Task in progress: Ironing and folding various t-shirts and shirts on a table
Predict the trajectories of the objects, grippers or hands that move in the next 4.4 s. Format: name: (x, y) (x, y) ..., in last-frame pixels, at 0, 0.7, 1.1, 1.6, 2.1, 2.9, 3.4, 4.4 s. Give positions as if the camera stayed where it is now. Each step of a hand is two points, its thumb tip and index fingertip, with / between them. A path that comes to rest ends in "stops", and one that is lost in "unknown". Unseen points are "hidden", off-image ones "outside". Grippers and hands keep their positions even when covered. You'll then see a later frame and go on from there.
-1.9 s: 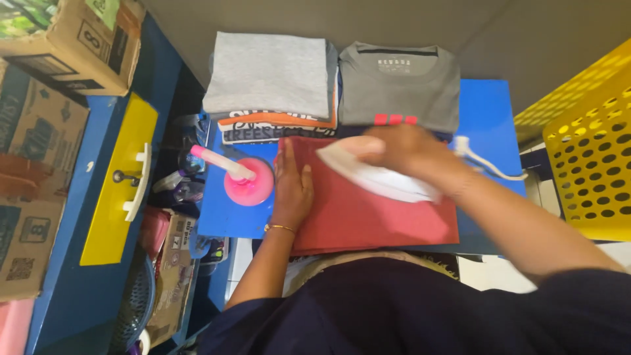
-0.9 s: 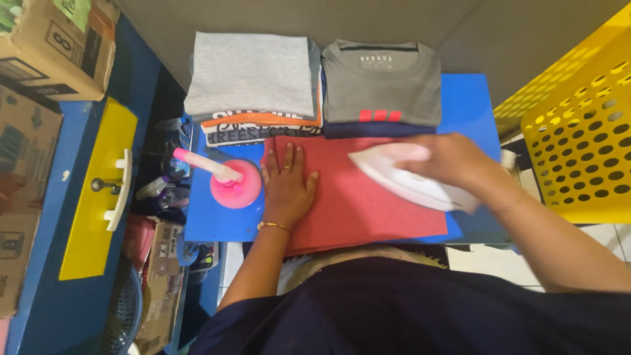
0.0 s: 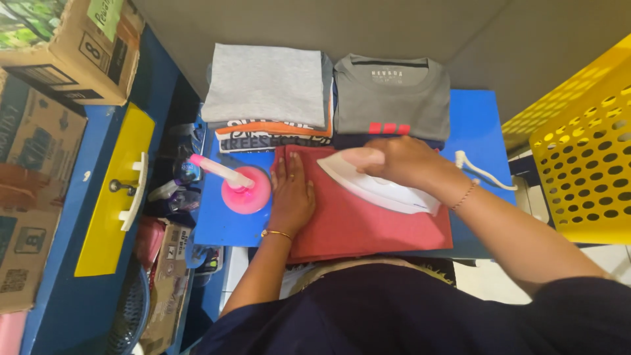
white and pink clothes iron: (378, 182) (384, 182) (378, 179) (407, 183) (390, 182) (398, 174) (384, 174) (399, 186)
left hand: (309, 185)/(297, 156) (305, 176)/(285, 154) (306, 173)/(285, 152) (305, 171)/(284, 150) (303, 171)/(281, 148) (310, 167)/(285, 146) (310, 166)/(288, 146) (306, 168)/(286, 146)
right hand: (365, 171)/(365, 157) (371, 173)/(368, 158) (362, 169)/(361, 155) (392, 168)/(393, 154) (374, 166)/(374, 154) (384, 162)/(382, 153) (366, 160)/(365, 153) (387, 178)/(394, 162)

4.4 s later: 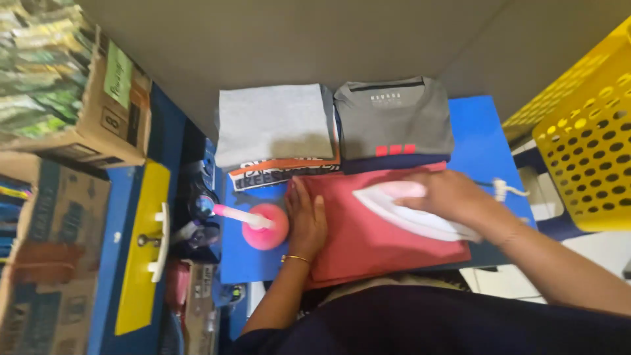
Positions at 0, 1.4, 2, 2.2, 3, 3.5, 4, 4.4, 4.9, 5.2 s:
white and pink clothes iron: (415, 210) (420, 223) (443, 208) (482, 209) (490, 159) (488, 165) stops
coral red t-shirt: (375, 225) (375, 225) (375, 225) (375, 225) (375, 225) (379, 224) (337, 231) (392, 225) (382, 227) (387, 225)
left hand: (321, 201)/(299, 180) (333, 225)/(318, 203) (341, 225)/(323, 202) (347, 225)/(330, 201) (352, 225)/(330, 200) (375, 235)/(361, 208) (351, 260)/(348, 233) (372, 236)/(382, 217) (330, 231)/(337, 225) (345, 220)/(339, 220)
right hand: (403, 204)/(407, 187) (410, 221)/(405, 201) (430, 200)/(426, 178) (461, 193)/(474, 170) (470, 164)/(472, 159) (432, 214)/(435, 187) (344, 209)/(339, 200) (428, 229)/(427, 215) (420, 215)/(423, 199) (416, 198)/(420, 183)

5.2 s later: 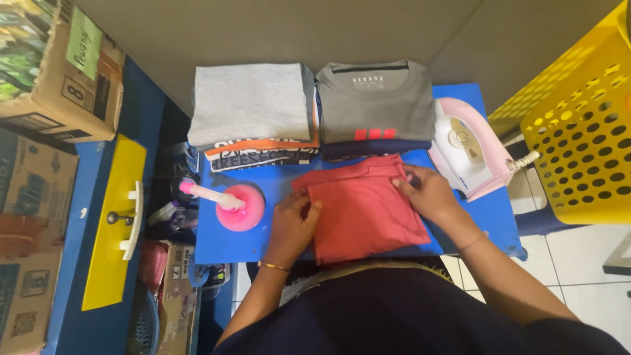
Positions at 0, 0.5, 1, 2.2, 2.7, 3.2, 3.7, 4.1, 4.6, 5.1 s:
white and pink clothes iron: (467, 150) (467, 150) (467, 150) (467, 150) (468, 152) (430, 165) (393, 199) (358, 196) (356, 194) (376, 196)
left hand: (321, 203)/(317, 203) (305, 193)/(302, 196) (300, 191)/(297, 191) (347, 213)/(332, 184) (310, 199)/(298, 179) stops
right hand: (395, 182)/(400, 168) (401, 163)/(403, 158) (390, 169)/(393, 165) (364, 200)/(378, 168) (456, 122)/(470, 104) (431, 154)/(430, 128) (382, 183)/(371, 160) (346, 181)/(335, 163) (347, 182)/(335, 164) (366, 181)/(352, 160)

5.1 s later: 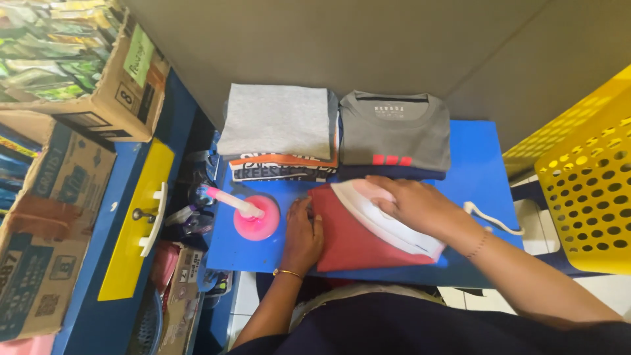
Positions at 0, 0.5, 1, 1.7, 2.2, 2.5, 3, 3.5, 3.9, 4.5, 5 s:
white and pink clothes iron: (386, 217) (389, 217) (392, 217) (408, 216) (396, 216) (374, 218) (385, 223) (485, 232) (476, 198) stops
coral red t-shirt: (367, 231) (367, 231) (367, 231) (367, 231) (367, 231) (367, 231) (367, 231) (367, 231) (367, 231) (370, 218) (386, 215)
left hand: (318, 216)/(310, 197) (316, 216)/(310, 196) (318, 218)/(309, 197) (315, 219)/(307, 196) (315, 220)/(308, 196) (311, 225)/(305, 197) (311, 228)/(308, 197) (355, 229)/(354, 200) (369, 230)/(359, 200) (371, 232)/(360, 207) (389, 243)/(382, 214)
right hand: (378, 200)/(366, 180) (379, 201)/(368, 181) (381, 206)/(370, 186) (400, 201)/(390, 179) (387, 203)/(378, 180) (365, 208)/(356, 188) (378, 213)/(369, 192) (487, 210)/(487, 187) (472, 166)/(479, 150) (414, 225)/(422, 203) (421, 218)/(428, 199)

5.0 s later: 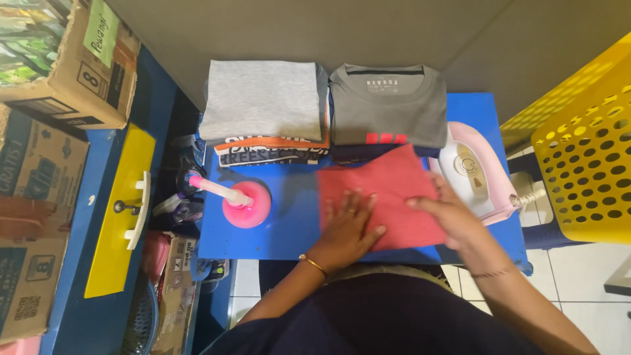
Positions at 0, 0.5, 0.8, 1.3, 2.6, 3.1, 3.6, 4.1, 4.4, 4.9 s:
white and pink clothes iron: (474, 173) (474, 173) (474, 173) (467, 173) (359, 205) (371, 209) (467, 206) (471, 183) (479, 184) (479, 184)
coral red t-shirt: (381, 200) (360, 202) (361, 201) (355, 203) (355, 203) (355, 203) (355, 203) (355, 203) (356, 203) (359, 193)
left hand: (384, 227)/(376, 197) (314, 177)/(315, 169) (323, 198)/(305, 175) (304, 184)/(293, 166) (297, 193)/(284, 173) (301, 217)/(298, 194) (300, 220)/(308, 195) (310, 219)/(303, 195) (316, 221)/(303, 196) (317, 207)/(321, 185)
right hand: (416, 200)/(424, 179) (327, 227)/(332, 180) (356, 218)/(356, 193) (462, 144)/(488, 118) (351, 202)/(348, 186) (367, 199)/(363, 183) (459, 188)/(469, 171) (468, 145)/(480, 127) (397, 207)/(404, 181) (392, 196)/(387, 177)

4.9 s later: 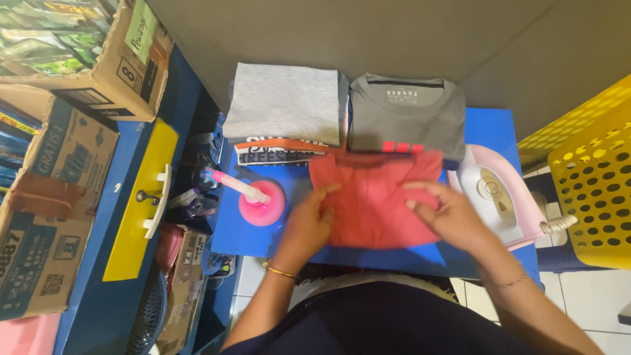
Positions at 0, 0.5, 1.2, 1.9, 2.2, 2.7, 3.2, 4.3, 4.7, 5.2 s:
white and pink clothes iron: (496, 195) (496, 195) (496, 195) (496, 195) (496, 195) (496, 195) (496, 195) (496, 195) (502, 198) (496, 176)
coral red t-shirt: (376, 199) (279, 80) (281, 103) stops
dark gray t-shirt with red print: (406, 115) (406, 115) (405, 111) (371, 208) (437, 193) (368, 214) (386, 217) stops
left hand: (332, 211)/(337, 189) (225, 96)/(216, 51) (350, 170)/(338, 129) (340, 207)/(345, 208) (349, 190)/(340, 171) (321, 189)/(344, 182) (328, 211)/(308, 185) (352, 198)/(337, 172) (352, 200)/(338, 171) (353, 209)/(338, 176)
right hand: (408, 205)/(404, 186) (320, 95)/(321, 76) (399, 144)/(396, 126) (402, 197)/(402, 179) (416, 198)/(427, 166) (351, 217)/(350, 189) (434, 204)/(438, 192) (388, 211)/(393, 186) (483, 167)/(512, 146) (501, 171)/(507, 146)

